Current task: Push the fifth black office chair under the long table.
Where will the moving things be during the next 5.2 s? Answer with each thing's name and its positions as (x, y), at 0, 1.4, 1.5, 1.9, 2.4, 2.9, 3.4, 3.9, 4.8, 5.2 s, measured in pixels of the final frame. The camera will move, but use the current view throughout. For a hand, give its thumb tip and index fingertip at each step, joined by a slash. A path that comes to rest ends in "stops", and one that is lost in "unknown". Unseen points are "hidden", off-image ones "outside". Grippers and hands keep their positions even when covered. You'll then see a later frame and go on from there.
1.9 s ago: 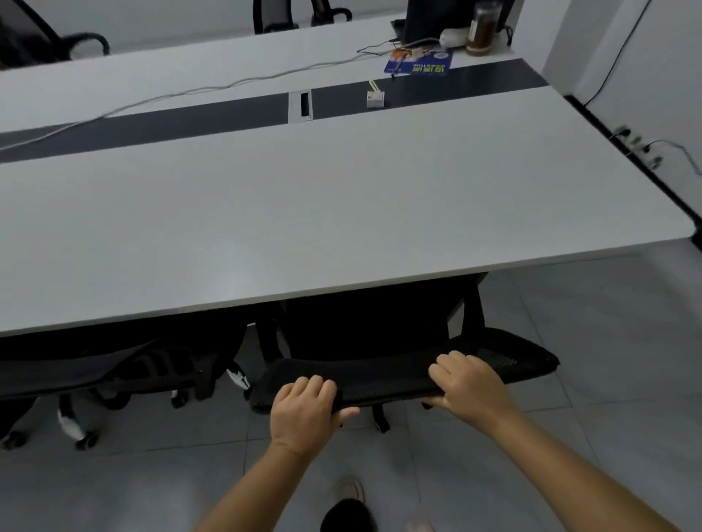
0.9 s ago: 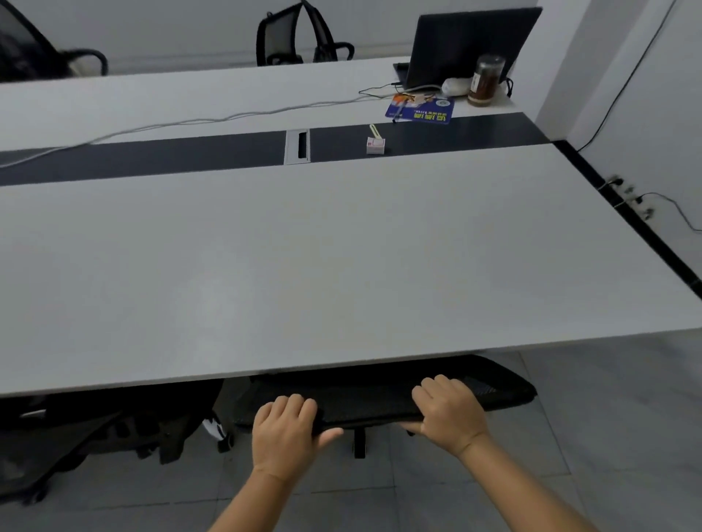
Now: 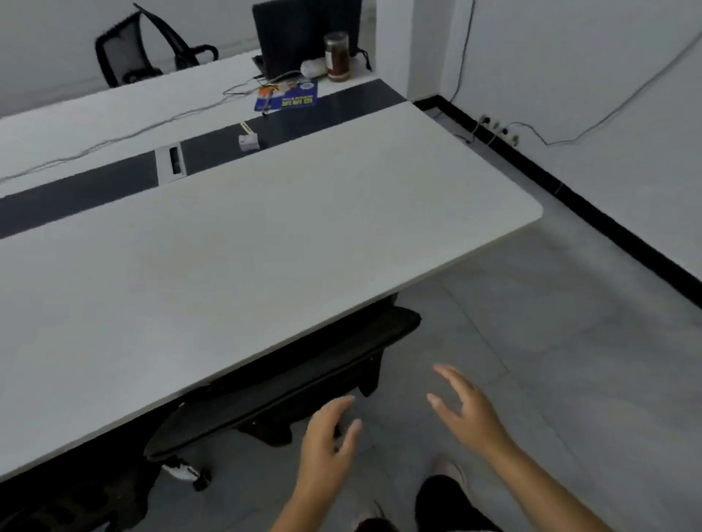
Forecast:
left hand: (369, 418)/(367, 397) (552, 134)/(552, 126) (540, 127)/(536, 122) (500, 66)/(499, 57) (426, 37)/(423, 34) (382, 33)/(380, 27) (333, 11)/(331, 4) outside (188, 5)/(185, 8) (155, 0)/(151, 1)
right hand: (420, 392)/(429, 360) (628, 107)/(627, 115) (608, 99)/(605, 113) (541, 55)/(534, 56) (468, 26)/(464, 24) (410, 9)/(411, 6) (354, 0)/outside outside outside outside

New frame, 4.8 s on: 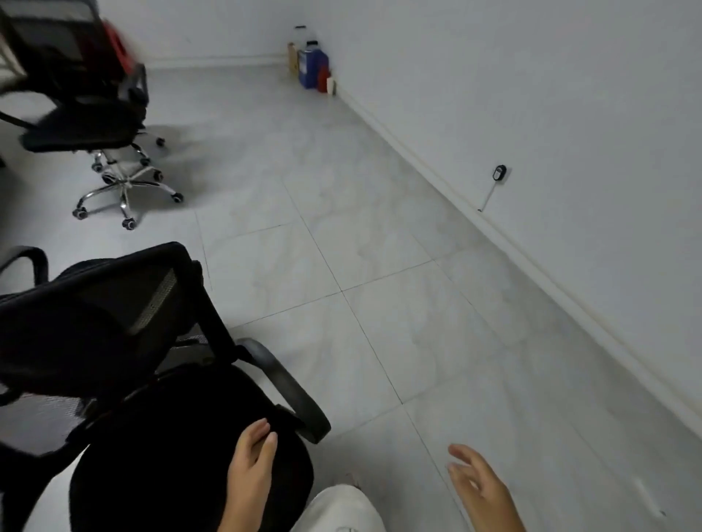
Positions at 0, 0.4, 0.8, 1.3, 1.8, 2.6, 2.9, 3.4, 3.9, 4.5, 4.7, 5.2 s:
black mesh office chair: (165, 406) (165, 406) (165, 406) (165, 406) (162, 438) (214, 444) (220, 452) (188, 461) (108, 516) outside outside outside
left hand: (274, 436)/(269, 419) (316, 301)/(310, 292) (285, 294)/(274, 291) (181, 274)/(164, 279) (155, 259)/(107, 284) (252, 309)/(278, 336) (280, 346)/(299, 382) (241, 377)/(262, 418) (116, 456)/(151, 504) outside outside outside
right hand: (449, 472)/(448, 452) (409, 288)/(405, 279) (332, 212)/(325, 209) (251, 225)/(243, 218) (159, 226)/(144, 226) (203, 298)/(176, 312) (237, 306)/(224, 301) (203, 330)/(196, 319) (90, 381)/(107, 361) outside outside outside

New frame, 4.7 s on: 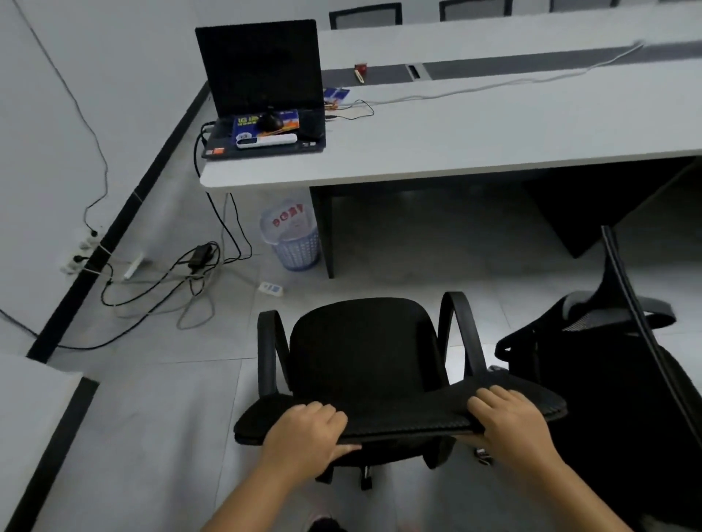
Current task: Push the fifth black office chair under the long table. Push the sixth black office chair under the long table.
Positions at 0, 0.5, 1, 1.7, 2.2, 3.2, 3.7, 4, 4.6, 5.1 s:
black mesh office chair: (375, 378) (391, 342) (407, 299) (403, 261) (406, 255) (397, 259) (388, 260) (385, 258) (440, 244) (440, 244)
black mesh office chair: (614, 395) (614, 395) (614, 395) (614, 395) (614, 395) (614, 395) (614, 395) (614, 395) (614, 395) (604, 413)
left hand: (358, 447)/(332, 441) (320, 353)/(305, 333) (373, 266)/(353, 267) (396, 190)/(372, 209) (393, 166)/(371, 186) (406, 155)/(382, 173) (405, 157)/(385, 174) (433, 159)/(432, 163) (489, 273)/(502, 266) (671, 281)/(640, 291)
right hand: (452, 426)/(476, 412) (401, 354)/(426, 361) (441, 278)/(459, 279) (449, 228)/(460, 212) (437, 179)/(455, 183) (446, 164)/(460, 155) (443, 169)/(461, 168) (457, 178)/(467, 160) (545, 275)/(562, 317) (664, 369)/(677, 395)

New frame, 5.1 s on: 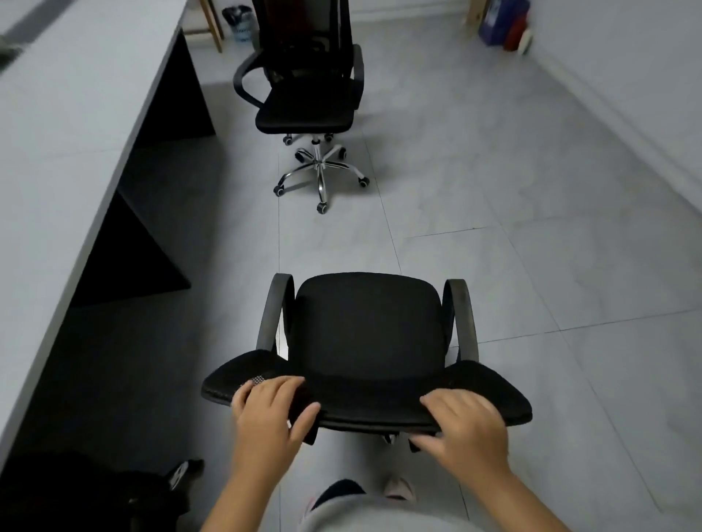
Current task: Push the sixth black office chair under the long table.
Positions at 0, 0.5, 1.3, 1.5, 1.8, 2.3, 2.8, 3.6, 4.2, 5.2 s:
black mesh office chair: (367, 356) (388, 309) (441, 257) (447, 253) (446, 245) (462, 234) (462, 226) (337, 254) (235, 268) (161, 262)
left hand: (314, 390)/(303, 386) (400, 331)/(368, 342) (527, 234)/(485, 266) (553, 215)/(518, 253) (561, 193)/(546, 224) (581, 157)/(562, 201) (567, 152)/(561, 189) (403, 197)/(403, 221) (267, 221)/(255, 221) (84, 196)/(80, 219)
right hand: (407, 419)/(424, 405) (453, 330)/(472, 319) (538, 219)/(552, 218) (547, 200)/(552, 195) (538, 180)/(540, 164) (543, 169)/(543, 144) (540, 123)/(524, 124) (386, 160)/(386, 151) (259, 179)/(253, 156) (97, 167)/(116, 160)

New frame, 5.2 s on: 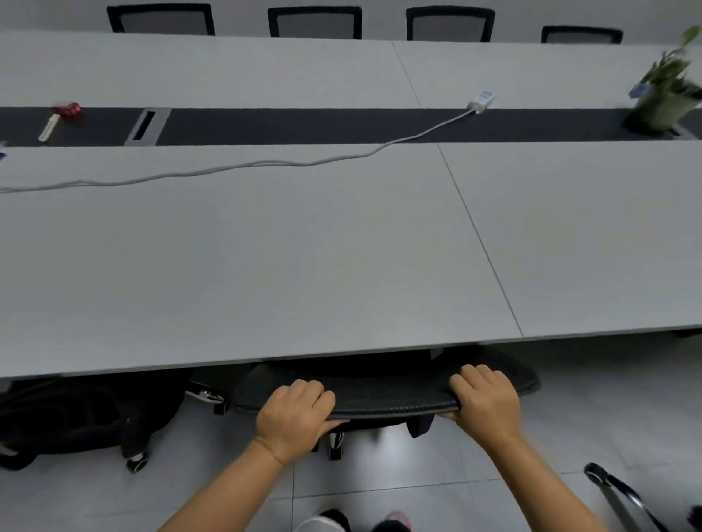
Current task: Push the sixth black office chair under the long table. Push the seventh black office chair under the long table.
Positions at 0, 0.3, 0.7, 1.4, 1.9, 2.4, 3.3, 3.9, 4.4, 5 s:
black mesh office chair: (378, 393) (373, 390) (357, 385) stops
black mesh office chair: (647, 505) (647, 505) (647, 505) (647, 505) (647, 505) (647, 505) (647, 505) (647, 505) outside hidden
left hand: (350, 401)/(322, 395) (351, 401)/(322, 398) (446, 493)/(435, 471) outside outside unknown
right hand: (425, 386)/(462, 390) (429, 387)/(463, 391) (463, 466)/(491, 438) unknown

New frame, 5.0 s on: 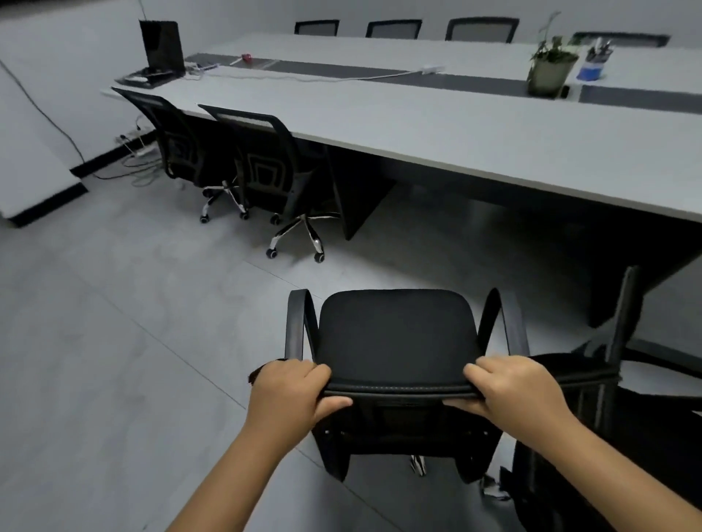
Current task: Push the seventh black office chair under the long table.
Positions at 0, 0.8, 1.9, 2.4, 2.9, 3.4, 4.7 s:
black mesh office chair: (404, 373) (355, 264) (342, 164) (347, 141) (344, 125) (339, 116) hidden
left hand: (356, 382)/(318, 387) (296, 227)/(276, 232) (311, 128)/(297, 132) (325, 99)/(315, 118) (328, 96)/(321, 101) (340, 145)/(348, 148) (658, 329)/(662, 341)
right hand: (444, 380)/(482, 389) (341, 227)/(377, 247) (340, 134)/(357, 139) (354, 119)/(371, 121) (353, 101)/(371, 115) (360, 166)/(378, 167) (609, 394)/(611, 435)

